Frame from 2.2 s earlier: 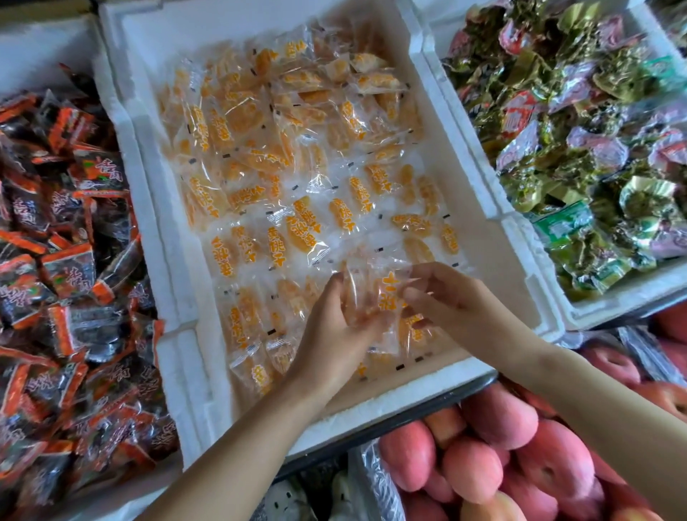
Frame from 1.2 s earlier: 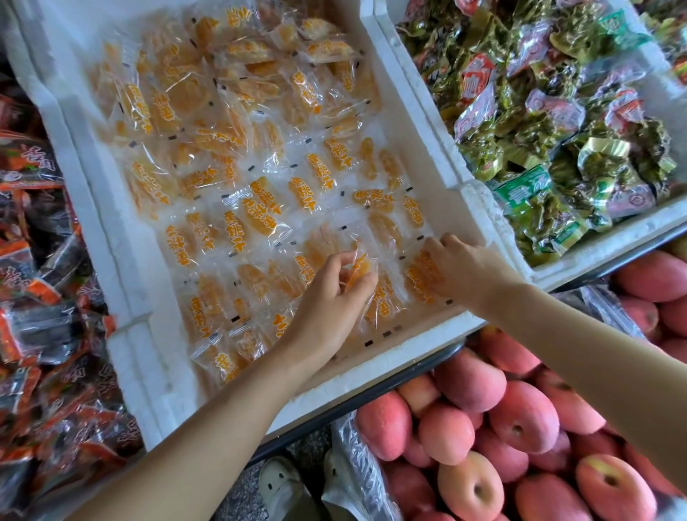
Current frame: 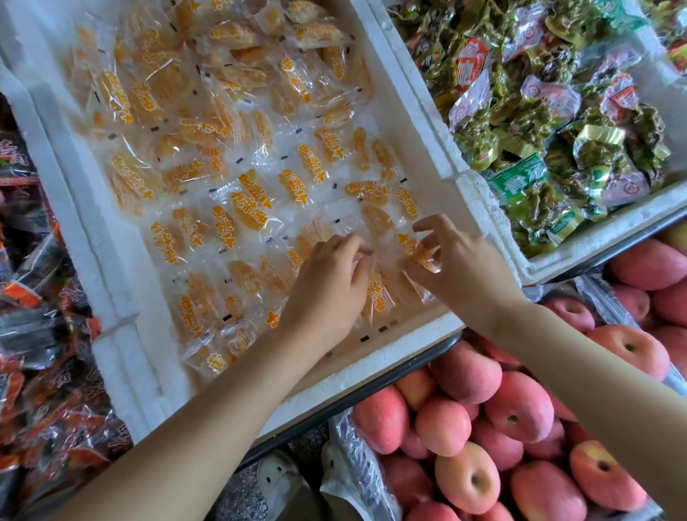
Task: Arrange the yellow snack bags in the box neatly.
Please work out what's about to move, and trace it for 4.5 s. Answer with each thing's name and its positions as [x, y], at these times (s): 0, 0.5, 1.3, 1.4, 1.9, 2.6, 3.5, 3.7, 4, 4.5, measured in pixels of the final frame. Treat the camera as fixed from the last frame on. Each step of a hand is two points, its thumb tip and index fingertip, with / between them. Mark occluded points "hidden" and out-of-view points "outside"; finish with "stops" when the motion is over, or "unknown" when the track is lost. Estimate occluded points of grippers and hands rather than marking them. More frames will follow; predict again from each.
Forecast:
clear yellow snack bag: [416, 254] [403, 267] [408, 270] stops
clear yellow snack bag: hidden hidden hidden [248, 123] [238, 113] [269, 219] [266, 261] [272, 265] [188, 250] [30, 265]
clear yellow snack bag: hidden hidden hidden hidden [331, 95] [285, 190] [288, 224] [273, 232] [280, 249] [186, 278]
left hand: [366, 255]/[370, 253] [361, 304]/[370, 274] [249, 153]/[243, 105] [238, 134]/[213, 78] [229, 133]/[228, 82] [260, 186]/[277, 191] [272, 226]/[267, 222] [275, 234]/[253, 220] [212, 237]/[187, 227] [70, 247]/[49, 249]
right hand: [397, 254]/[410, 221] [394, 263]/[408, 247] [339, 144]/[327, 87] [330, 130]/[318, 73] [330, 110]/[317, 87] [307, 211]/[282, 192] [269, 266]/[278, 193] [262, 220]/[257, 210] [280, 250]/[287, 222] [170, 280]/[185, 259]

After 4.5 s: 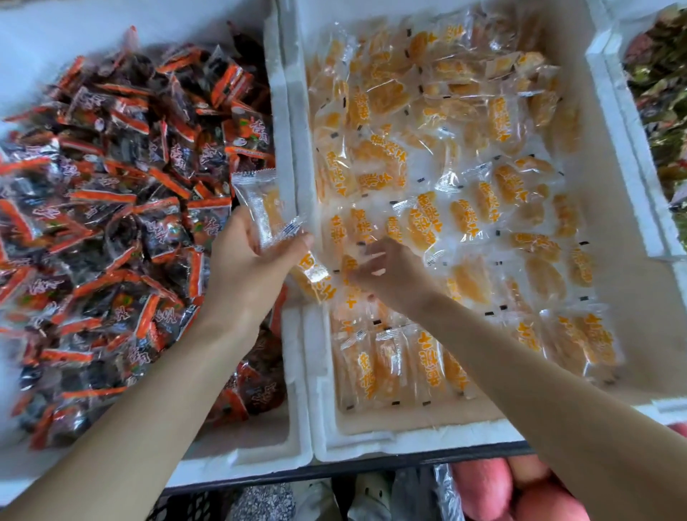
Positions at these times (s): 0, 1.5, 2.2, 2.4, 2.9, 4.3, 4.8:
clear yellow snack bag: [281, 231] [316, 255] [400, 288] [412, 288] [431, 290] [399, 289] [401, 284]
clear yellow snack bag: [354, 274] [367, 292] hidden hidden hidden hidden [375, 294]
left hand: [323, 226]/[290, 220] [330, 252]/[329, 256] [391, 284]/[391, 275] [393, 257]/[409, 267] [407, 296]/[416, 275] [387, 312]/[387, 279] [358, 141]/[351, 83]
right hand: [344, 272]/[357, 256] [371, 291]/[381, 270] [405, 280]/[415, 267] [418, 303]/[416, 281] [445, 282]/[456, 247] [403, 273]/[415, 247] [391, 159]/[399, 126]

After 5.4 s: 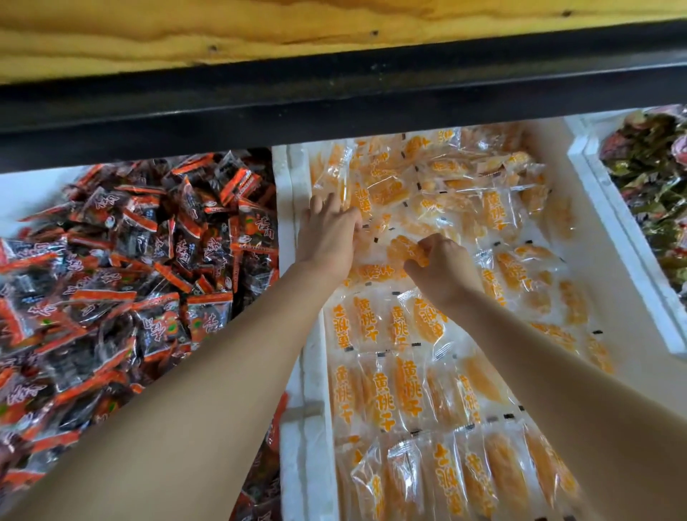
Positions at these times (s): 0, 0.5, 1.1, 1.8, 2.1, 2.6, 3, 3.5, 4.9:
clear yellow snack bag: [363, 220] [407, 249] [388, 351] [509, 395] [478, 384] [463, 391] hidden hidden [478, 382]
clear yellow snack bag: [408, 252] [467, 294] [449, 386] hidden hidden hidden hidden hidden [450, 396]
clear yellow snack bag: hidden hidden hidden [367, 320] [367, 320] [367, 320] [367, 320] [358, 295] [369, 320]
left hand: [353, 234]/[356, 221] [420, 246]/[403, 248] [393, 332]/[390, 332] [512, 406]/[506, 374] [466, 406]/[466, 347] [458, 417]/[461, 359] [348, 355]/[350, 325] [332, 328]/[326, 293] [416, 228]/[407, 204]
right hand: [409, 257]/[418, 248] [453, 303]/[468, 287] [437, 394]/[464, 370] [527, 390]/[520, 410] [488, 355]/[488, 358] [478, 372]/[497, 364] [389, 325]/[389, 316] [344, 299]/[367, 286] [492, 218]/[512, 186]

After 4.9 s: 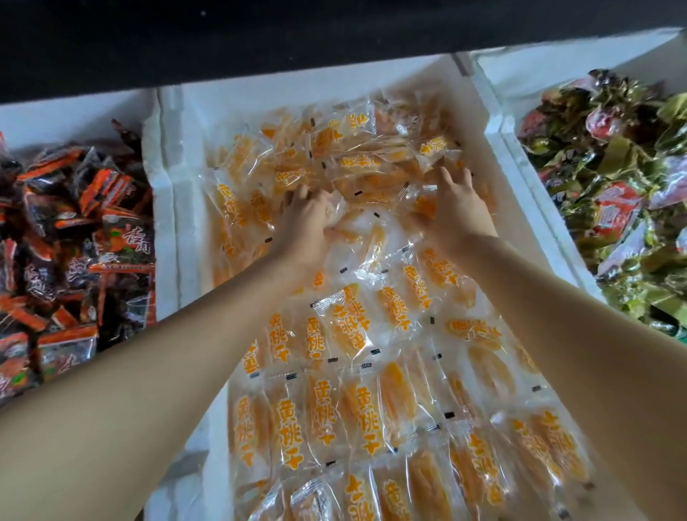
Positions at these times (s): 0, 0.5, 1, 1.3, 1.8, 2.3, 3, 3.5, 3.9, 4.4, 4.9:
clear yellow snack bag: [325, 209] [348, 195] [384, 329] [406, 361] [376, 403] [404, 444] [456, 485] [476, 486] [505, 480] [530, 477] [550, 465]
clear yellow snack bag: [426, 204] [448, 187] [451, 343] [470, 389] [491, 449] [461, 487] outside [591, 462] [586, 460] hidden hidden
left hand: [334, 225]/[323, 199] [376, 194]/[349, 187] [429, 303]/[410, 306] [459, 359]/[422, 340] [414, 398]/[392, 371] [459, 463]/[438, 454] [520, 467]/[486, 441] [502, 456]/[501, 452] [536, 469]/[535, 450] [540, 487]/[538, 447] [503, 457]/[518, 422]
right hand: [414, 208]/[432, 172] [438, 185]/[443, 170] [422, 352]/[423, 326] [447, 379]/[438, 380] [477, 455]/[478, 426] [467, 495]/[470, 452] outside/[559, 503] [623, 455]/[627, 454] [615, 459]/[614, 452] [555, 512]/[557, 456] [567, 500]/[572, 455]

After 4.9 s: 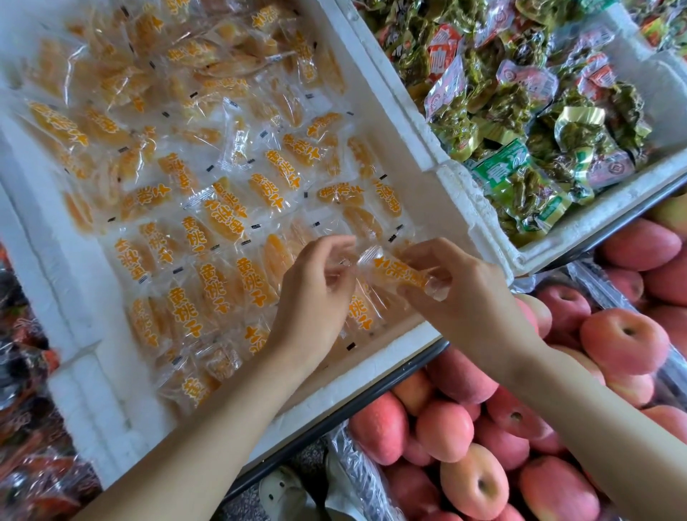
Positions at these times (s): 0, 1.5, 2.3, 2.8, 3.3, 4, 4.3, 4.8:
clear yellow snack bag: [397, 271] [377, 288] stops
clear yellow snack bag: [237, 142] [237, 142] [227, 117] [286, 155] [292, 192] [326, 210] [343, 237] [342, 241]
clear yellow snack bag: hidden [307, 123] [310, 120] [346, 133] hidden hidden hidden hidden
clear yellow snack bag: [340, 193] [340, 193] [340, 193] [340, 193] [334, 193] [372, 204] stops
left hand: [355, 272]/[362, 243] [266, 234]/[267, 199] [226, 122]/[216, 115] [301, 169]/[285, 163] [303, 193]/[282, 178] [335, 210]/[319, 191] [347, 223]/[332, 172] [340, 203]/[320, 160]
right hand: [401, 285]/[401, 253] [335, 201]/[331, 170] [302, 114]/[303, 114] [356, 130]/[368, 135] [338, 199]/[350, 190] [360, 199]/[383, 190] [356, 205]/[380, 194] [358, 203]/[384, 197]

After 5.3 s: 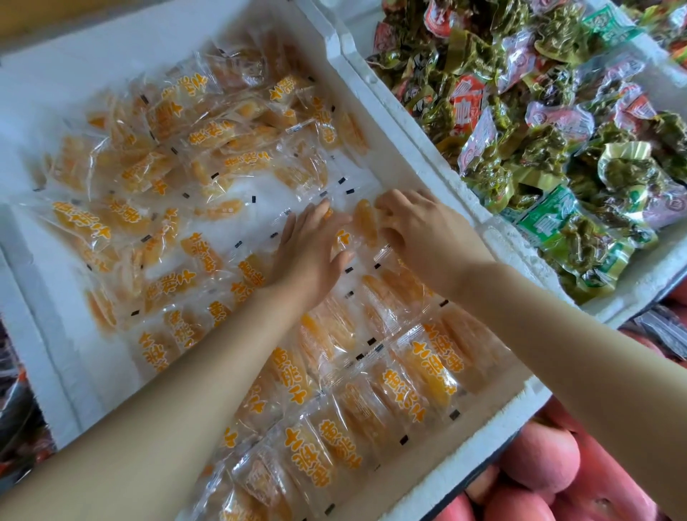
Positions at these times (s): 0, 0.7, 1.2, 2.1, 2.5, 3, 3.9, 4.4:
clear yellow snack bag: [170, 285] [170, 285] [168, 280] [164, 273] [150, 213] [285, 277] [289, 291] [285, 299]
clear yellow snack bag: hidden [302, 168] [300, 166] [299, 163] [289, 154] [364, 249] [390, 266] [365, 297]
left hand: [348, 242]/[348, 212] [293, 226]/[288, 201] [223, 255]/[201, 230] [204, 280]/[192, 273] [146, 185]/[128, 197] [292, 256]/[282, 268] [308, 281]/[293, 264] [302, 285]/[284, 284]
right hand: [380, 219]/[379, 197] [327, 190]/[319, 149] [287, 193]/[315, 142] [272, 206]/[303, 164] [271, 187]/[301, 147] [330, 284]/[363, 249] [380, 273]/[390, 248] [362, 281]/[363, 250]

